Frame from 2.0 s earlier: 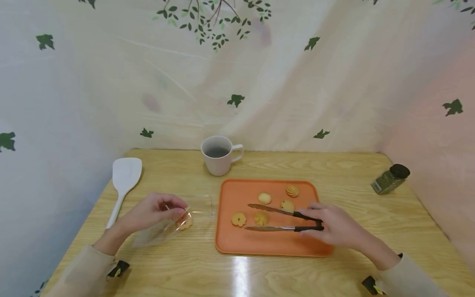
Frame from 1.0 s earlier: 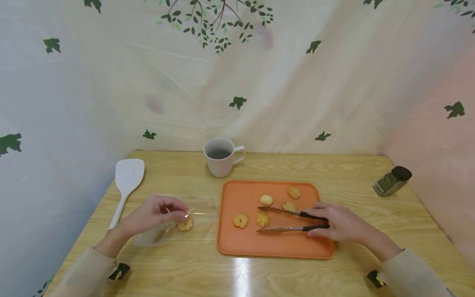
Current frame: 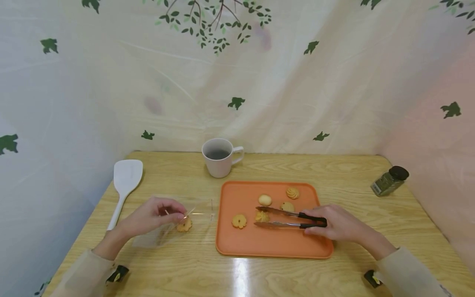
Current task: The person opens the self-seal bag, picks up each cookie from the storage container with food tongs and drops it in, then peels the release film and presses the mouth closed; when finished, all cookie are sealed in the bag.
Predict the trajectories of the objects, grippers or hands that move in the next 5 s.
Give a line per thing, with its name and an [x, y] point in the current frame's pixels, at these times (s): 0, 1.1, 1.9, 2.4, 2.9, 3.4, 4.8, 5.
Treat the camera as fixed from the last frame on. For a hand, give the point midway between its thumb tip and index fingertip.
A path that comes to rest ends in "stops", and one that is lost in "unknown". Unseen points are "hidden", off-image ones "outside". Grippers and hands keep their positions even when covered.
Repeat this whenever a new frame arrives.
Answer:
metal tongs with black handles: [292, 219] [290, 219] [292, 221] [276, 214] [233, 208] [211, 214] [244, 208] [259, 210]
golden ridged flower cookie: [261, 218] [259, 218] [261, 219] [247, 212] [206, 209] [194, 226] [197, 219] [197, 219]
right hand: [304, 222] [303, 221] [303, 223] [289, 216] [247, 211] [232, 216] [256, 209] [270, 211]

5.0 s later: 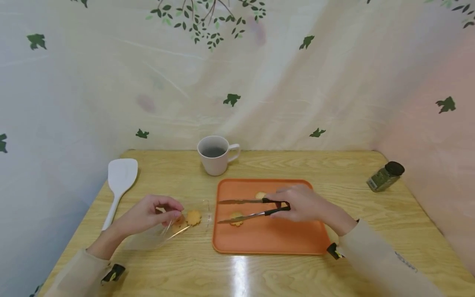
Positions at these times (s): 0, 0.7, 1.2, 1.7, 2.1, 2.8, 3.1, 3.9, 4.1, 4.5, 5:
metal tongs with black handles: [255, 208] [268, 218] [266, 217] [267, 219] [272, 218] [275, 216] [273, 214] [227, 211] [219, 210] [207, 210] [201, 212]
flower cookie with dark center: [236, 219] [236, 219] [236, 219] [238, 221] [240, 222] [242, 215] [239, 212] [196, 212] [191, 211] [186, 211] [185, 212]
right hand: [267, 208] [280, 219] [278, 219] [279, 220] [283, 219] [287, 217] [285, 215] [241, 213] [230, 213] [218, 215] [210, 214]

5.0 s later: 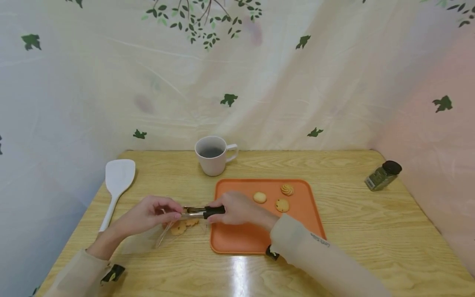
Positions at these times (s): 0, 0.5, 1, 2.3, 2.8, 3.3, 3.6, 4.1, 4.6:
metal tongs with black handles: [198, 212] [204, 215] [212, 212] [281, 201] [285, 203] [288, 202] stops
right hand: [207, 215] [214, 216] [225, 212] [292, 206] [295, 208] [297, 204] stops

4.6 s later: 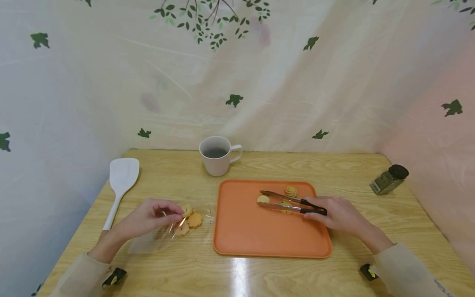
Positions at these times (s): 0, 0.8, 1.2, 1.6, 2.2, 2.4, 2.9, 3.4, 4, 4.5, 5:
metal tongs with black handles: [293, 204] [294, 205] [286, 205] [274, 208] [242, 217] [236, 217] [218, 219] [205, 223] [204, 219] [209, 216] [221, 211]
pale oval cookie: [263, 200] [262, 201] [254, 201] [240, 207] [210, 218] [206, 218] [189, 224] [181, 228] stops
right hand: [304, 209] [304, 209] [298, 209] [287, 211] [256, 219] [249, 218] [231, 221] [216, 221] [217, 220] [221, 216] [235, 212]

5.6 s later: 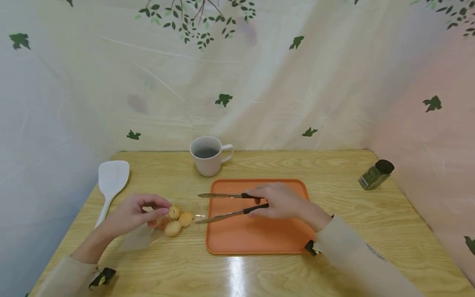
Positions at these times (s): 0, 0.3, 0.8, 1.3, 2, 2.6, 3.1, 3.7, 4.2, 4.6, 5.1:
metal tongs with black handles: [234, 205] [258, 201] [298, 204] [307, 210] [309, 211] [309, 211] [311, 211] [314, 211] [294, 208] [248, 208] [213, 211]
round chocolate-speckled cookie: [277, 205] [277, 205] [277, 205] [277, 205] [277, 205] [277, 205] [278, 205] [284, 203] [266, 202] [220, 209] [190, 213]
left hand: [169, 209] [167, 205] [164, 207] [166, 208] [172, 217] [185, 222] [182, 220] [174, 209] stops
right hand: [247, 205] [271, 204] [309, 209] [319, 214] [320, 215] [321, 216] [322, 215] [325, 215] [306, 211] [262, 208] [225, 214]

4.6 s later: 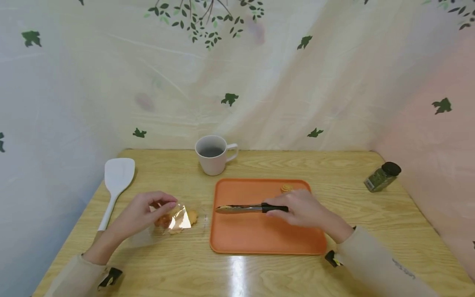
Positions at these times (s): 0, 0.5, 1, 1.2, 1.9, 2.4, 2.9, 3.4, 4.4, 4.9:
metal tongs with black handles: [252, 208] [218, 210] [199, 215] [194, 215] [198, 213] [219, 209] [273, 198] [311, 195] [317, 197] [317, 196]
round chocolate-speckled cookie: [225, 208] [195, 211] [171, 220] [169, 221] [164, 229] stops
right hand: [266, 208] [229, 213] [211, 215] [206, 215] [211, 211] [235, 212] [286, 200] [322, 200] [330, 201] [330, 200]

